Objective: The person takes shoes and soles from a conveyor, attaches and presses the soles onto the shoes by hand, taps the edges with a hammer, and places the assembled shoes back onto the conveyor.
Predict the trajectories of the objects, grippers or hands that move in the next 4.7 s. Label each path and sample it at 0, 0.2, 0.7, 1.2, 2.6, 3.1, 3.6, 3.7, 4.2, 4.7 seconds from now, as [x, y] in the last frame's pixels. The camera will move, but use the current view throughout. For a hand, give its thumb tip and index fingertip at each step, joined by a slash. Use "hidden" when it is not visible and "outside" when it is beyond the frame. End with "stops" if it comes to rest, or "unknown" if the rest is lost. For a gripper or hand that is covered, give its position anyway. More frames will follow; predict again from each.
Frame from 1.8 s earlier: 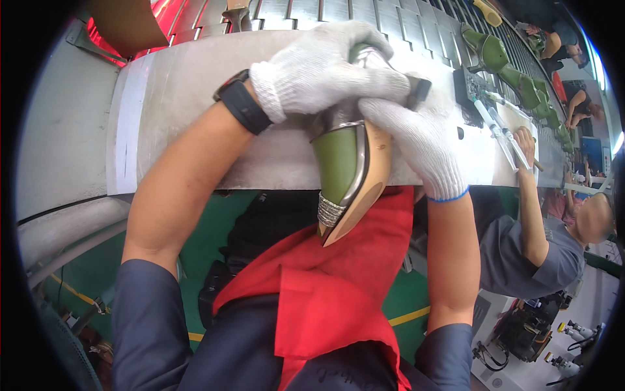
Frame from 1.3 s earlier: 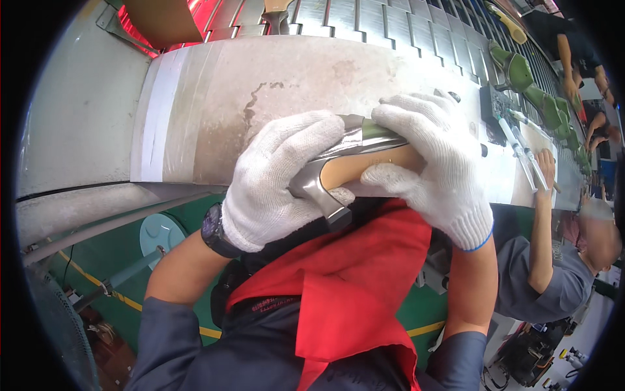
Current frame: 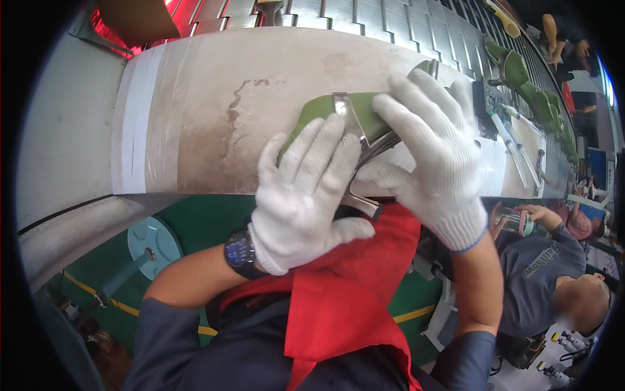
green high-heeled shoe on a last with silver straps: [359, 119] [375, 122] [376, 119] [399, 120] [400, 118] [395, 121] [382, 124] [387, 123] [385, 133] [418, 139]
dark cobbler's hammer: [454, 102] [454, 102] [444, 162] [492, 134] [484, 126] [430, 202] [410, 190] [414, 183] [459, 199] [483, 171]
left hand: [366, 211]/[353, 133] [358, 174]/[358, 98] [354, 150]/[367, 84] [380, 146]/[416, 74] [383, 148]/[410, 72] [373, 162]/[409, 78] [354, 177]/[378, 89] [356, 178]/[380, 89] [360, 185]/[388, 89] [407, 174]/[408, 81]
right hand: [380, 157]/[392, 105] [453, 141]/[470, 114] [433, 157]/[436, 128] [469, 135]/[443, 114] [432, 161]/[440, 130] [374, 200]/[394, 168] [370, 210]/[381, 180] [373, 207]/[383, 177] [412, 197]/[422, 169] [448, 197]/[452, 173]

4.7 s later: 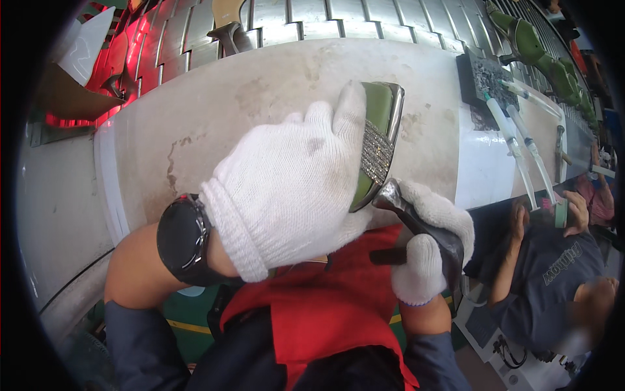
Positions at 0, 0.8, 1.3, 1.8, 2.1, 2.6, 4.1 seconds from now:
green high-heeled shoe on a last with silver straps: [373, 161] [349, 155] [337, 231] [364, 361] [257, 251] [261, 209] [268, 199]
dark cobbler's hammer: [432, 233] [448, 86] [545, 306] hidden [378, 318] [393, 308] [359, 197]
left hand: [366, 207]/[348, 88] [337, 188]/[330, 75] unknown
right hand: [410, 241]/[422, 202] [428, 63]/[405, 57] [525, 309]/[557, 227] unknown

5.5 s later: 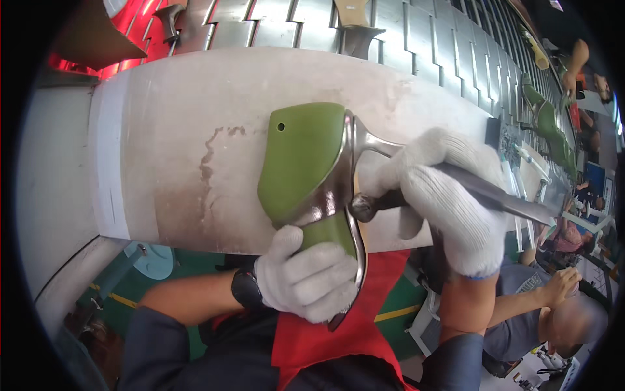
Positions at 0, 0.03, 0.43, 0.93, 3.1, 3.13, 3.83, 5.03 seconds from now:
green high-heeled shoe on a last with silver straps: [317, 203] [320, 203] [320, 198] [320, 196] [289, 297] [291, 295] [484, 36] [488, 48]
dark cobbler's hammer: [439, 181] [444, 181] [463, 299] [431, 231] [437, 205] stops
tan sole with silver heel: [354, 23] [354, 23] [354, 23] [354, 23] [354, 23] [354, 23] [354, 23] outside
left hand: [348, 271]/[352, 284] [347, 270]/[350, 282] [348, 262]/[345, 265] [338, 256]/[345, 268] [235, 323]/[262, 244] [238, 320]/[266, 244] outside outside
right hand: [426, 182]/[412, 165] [419, 187]/[406, 158] [498, 320]/[485, 290] [444, 227]/[426, 217] [301, 318]/[311, 319] [301, 318]/[312, 316] [480, 41]/[486, 38] [409, 15]/[418, 14]

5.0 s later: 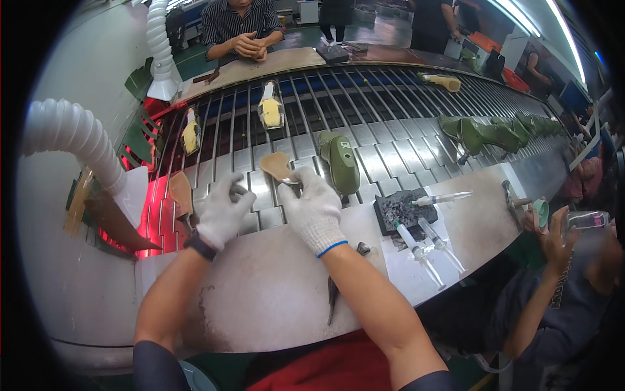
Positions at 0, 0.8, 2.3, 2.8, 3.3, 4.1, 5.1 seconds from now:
green lasted shoe upper with silver straps: [270, 108] [251, 110] [128, 297] [145, 332] [153, 360] [162, 353] [185, 352]
tan sole with silver heel: [279, 169] [269, 173] [277, 278] [317, 341] [233, 378] [205, 376] [212, 357]
left hand: [250, 193]/[239, 174] [257, 129]/[227, 114] [113, 273]/[103, 243] [101, 286]/[108, 249] [120, 354]/[180, 318] outside/[178, 331] [125, 317]/[181, 273]
right hand: [284, 184]/[296, 174] [292, 172]/[298, 168] [301, 323]/[303, 315] [313, 364]/[307, 354] [229, 389]/[221, 383] outside/[213, 378] [222, 362]/[220, 338]

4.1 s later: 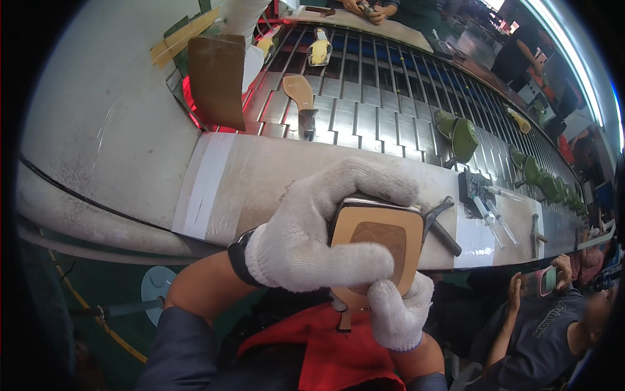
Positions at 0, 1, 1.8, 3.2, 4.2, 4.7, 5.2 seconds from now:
green lasted shoe upper with silver straps: [376, 205] [366, 219] [331, 226] [293, 217] [335, 246] [310, 238] [287, 249]
tan sole with silver heel: [374, 252] [408, 225] [341, 276] [257, 238] [319, 250] [321, 275] [299, 257]
left hand: [381, 262]/[397, 188] [405, 142]/[430, 140] [337, 229]/[330, 209] [240, 175]/[232, 159] [306, 158]/[325, 174] [297, 169]/[336, 197] [262, 176]/[335, 200]
right hand: [374, 276]/[347, 266] [421, 230]/[388, 217] [334, 293]/[325, 297] [294, 259]/[306, 255] [348, 281]/[362, 262] [334, 308]/[325, 269] [319, 264]/[302, 224]

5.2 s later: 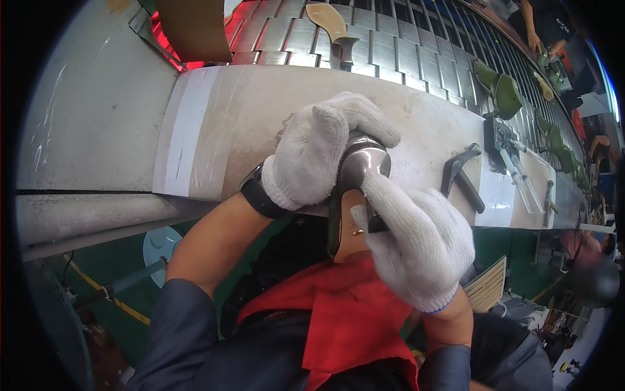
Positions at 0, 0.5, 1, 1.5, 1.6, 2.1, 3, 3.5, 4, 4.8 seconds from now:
green lasted shoe upper with silver straps: [337, 205] [328, 211] [335, 205] [359, 204] [362, 203] [364, 199] [364, 203] [345, 170] [342, 163] [353, 158]
tan sole with silver heel: [353, 215] [344, 220] [356, 212] [388, 207] [390, 205] [390, 204] [390, 206] [342, 206] [343, 201] [356, 193]
left hand: [314, 108]/[383, 141] [363, 124]/[376, 144] [366, 97]/[379, 115] [417, 92]/[417, 120] [416, 101]/[413, 117] [416, 109]/[422, 113] [422, 121]/[419, 122] [314, 221]/[303, 174] [327, 203]/[317, 172] [332, 185]/[340, 122]
right hand: [370, 220]/[364, 174] [360, 202]/[361, 157] [389, 168]/[391, 152] [402, 133]/[416, 129] [405, 131]/[420, 127] [389, 188]/[391, 188] [380, 168]/[391, 152] [373, 198]/[378, 150] [363, 192]/[368, 180] [393, 178]/[391, 138]

